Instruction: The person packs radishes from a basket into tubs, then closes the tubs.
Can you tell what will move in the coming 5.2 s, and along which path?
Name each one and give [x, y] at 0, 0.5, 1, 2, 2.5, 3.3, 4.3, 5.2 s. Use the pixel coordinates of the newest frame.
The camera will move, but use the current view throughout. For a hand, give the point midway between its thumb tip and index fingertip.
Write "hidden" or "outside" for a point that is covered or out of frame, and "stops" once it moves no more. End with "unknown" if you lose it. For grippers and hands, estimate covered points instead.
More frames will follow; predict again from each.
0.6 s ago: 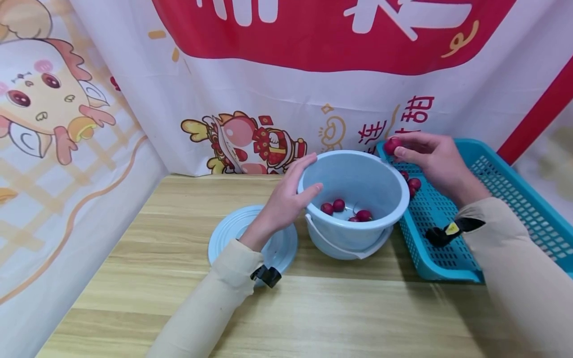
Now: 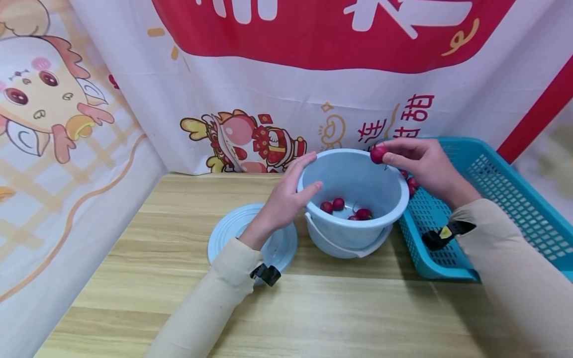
small red radish: [378, 154] [371, 162] [370, 165] [359, 206] hidden hidden hidden hidden
right hand: [375, 151] [367, 160] [365, 163] [365, 162] [368, 161] [394, 153] [406, 179] [404, 191]

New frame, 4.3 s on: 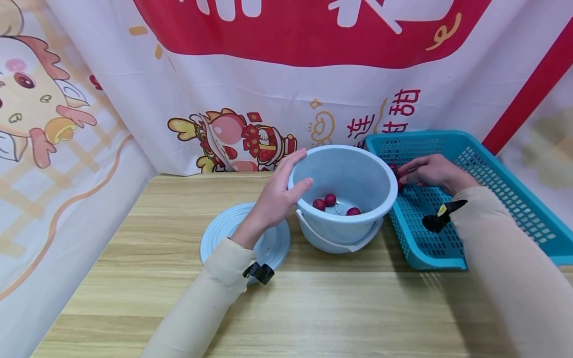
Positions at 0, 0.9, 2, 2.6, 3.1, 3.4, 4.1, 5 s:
small red radish: hidden [400, 185] [396, 143] [381, 143] [374, 153] [372, 156] [351, 207] [351, 207]
right hand: [395, 174] [394, 185] [387, 139] [377, 140] [370, 149] [367, 153] [366, 156] [382, 144]

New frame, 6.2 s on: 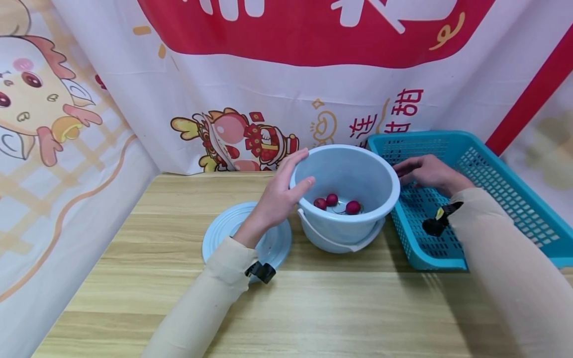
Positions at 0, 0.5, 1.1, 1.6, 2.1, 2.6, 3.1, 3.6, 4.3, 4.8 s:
small red radish: hidden hidden hidden hidden hidden hidden hidden [398, 165] [379, 139] [348, 165]
right hand: [390, 174] [390, 176] [391, 179] [389, 183] [387, 177] [386, 175] [386, 174] [387, 160] [373, 132] [340, 163]

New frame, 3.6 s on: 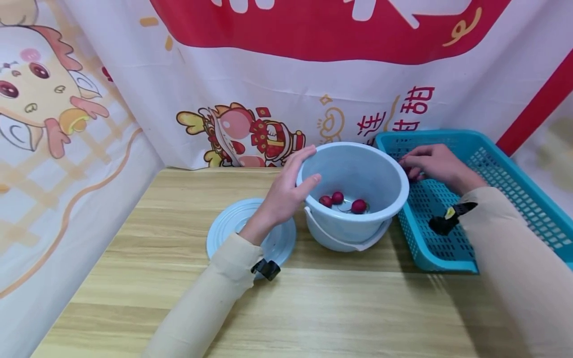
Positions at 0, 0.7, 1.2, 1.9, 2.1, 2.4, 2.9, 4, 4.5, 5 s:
small red radish: [406, 164] [388, 137] [356, 163] [355, 166] [355, 166] [351, 181] hidden hidden hidden hidden
right hand: [395, 159] [382, 131] [347, 162] [347, 166] [347, 166] [347, 166] [348, 167] [409, 150] [429, 158] [417, 170]

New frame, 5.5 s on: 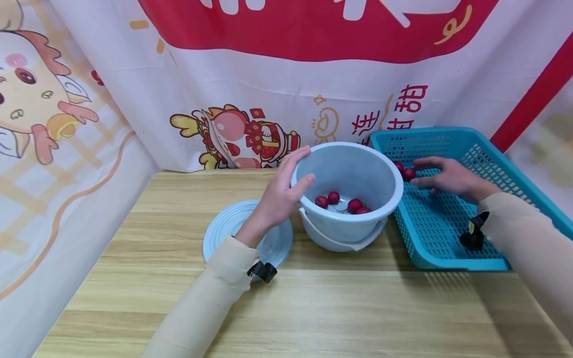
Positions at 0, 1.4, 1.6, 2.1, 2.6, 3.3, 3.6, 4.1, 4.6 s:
small red radish: [408, 174] [412, 185] stops
right hand: [408, 170] [406, 183] stops

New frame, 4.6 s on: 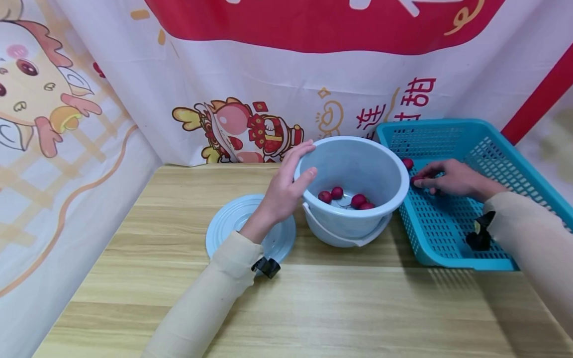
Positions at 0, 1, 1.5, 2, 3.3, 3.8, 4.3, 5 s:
small red radish: [417, 181] [422, 173] [423, 145] [376, 144] hidden hidden hidden hidden
right hand: [410, 179] [414, 172] [416, 141] [372, 142] [362, 149] [385, 138] [397, 139] [403, 157]

